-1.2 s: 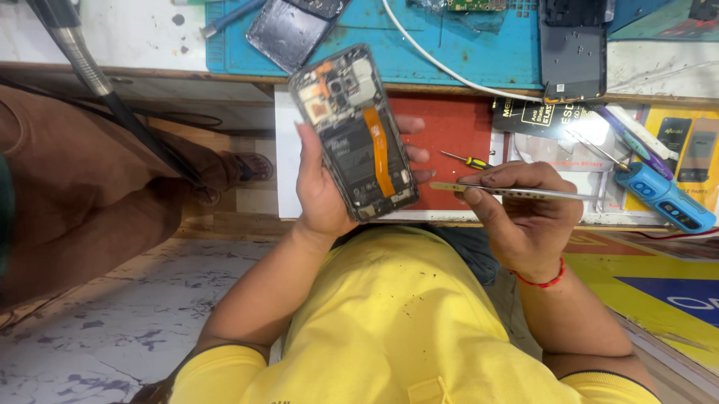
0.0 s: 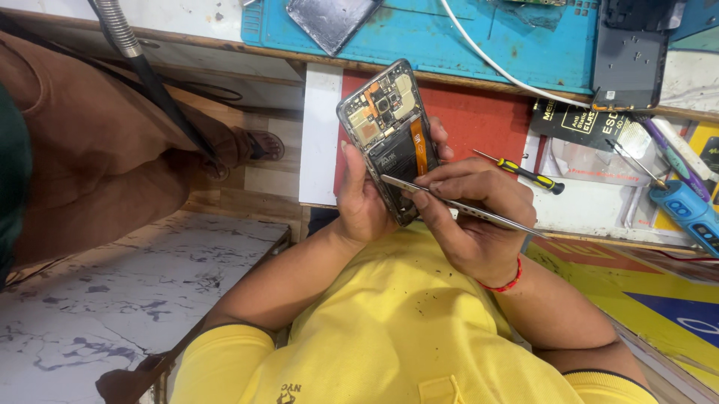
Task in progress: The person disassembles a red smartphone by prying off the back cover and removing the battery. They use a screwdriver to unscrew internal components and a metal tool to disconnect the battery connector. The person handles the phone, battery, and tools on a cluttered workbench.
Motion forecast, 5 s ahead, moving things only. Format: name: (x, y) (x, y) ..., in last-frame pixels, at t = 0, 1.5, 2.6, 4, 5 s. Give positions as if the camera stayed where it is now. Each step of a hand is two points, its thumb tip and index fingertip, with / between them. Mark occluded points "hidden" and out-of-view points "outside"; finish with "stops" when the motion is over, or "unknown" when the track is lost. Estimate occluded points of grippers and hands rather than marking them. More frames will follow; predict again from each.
opened smartphone: (389, 140) (377, 154) (373, 177) (379, 153) (382, 171)
metal pry tool: (461, 208) (465, 169) (436, 242) (421, 199) (422, 207)
left hand: (334, 146)/(420, 122) (377, 187)/(384, 112) (411, 186)/(365, 144) (418, 178)/(388, 122) (414, 199)/(390, 137)
right hand: (420, 193)/(441, 190) (424, 183)/(436, 177) (415, 206)/(426, 217) (415, 192)/(417, 161) (423, 176)/(428, 162)

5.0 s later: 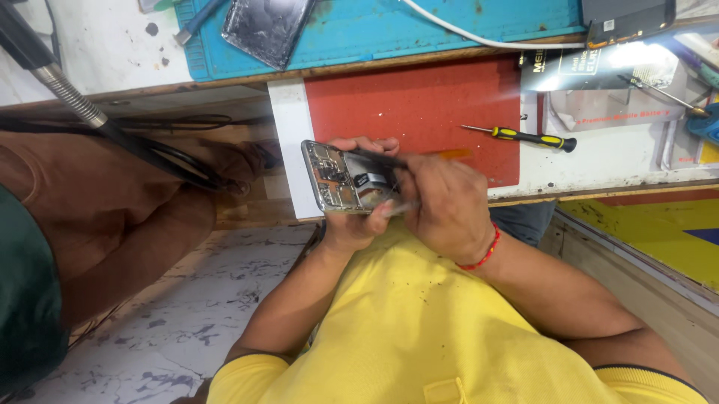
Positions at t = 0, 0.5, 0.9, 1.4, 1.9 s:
opened smartphone: (354, 181) (343, 166) (335, 158) (332, 160) (383, 178)
black phone battery: (380, 159) (397, 155) (418, 135) (444, 152) (428, 131)
metal pry tool: (404, 208) (437, 169) (460, 149) (485, 128) (454, 155)
left hand: (393, 203)/(354, 143) (351, 200)/(342, 110) (298, 164)/(345, 108) (269, 159)/(350, 115) (331, 151)/(416, 146)
right hand: (401, 174)/(400, 160) (416, 171)/(415, 162) (437, 134)/(455, 138) (460, 144)/(473, 144) (421, 166)/(432, 158)

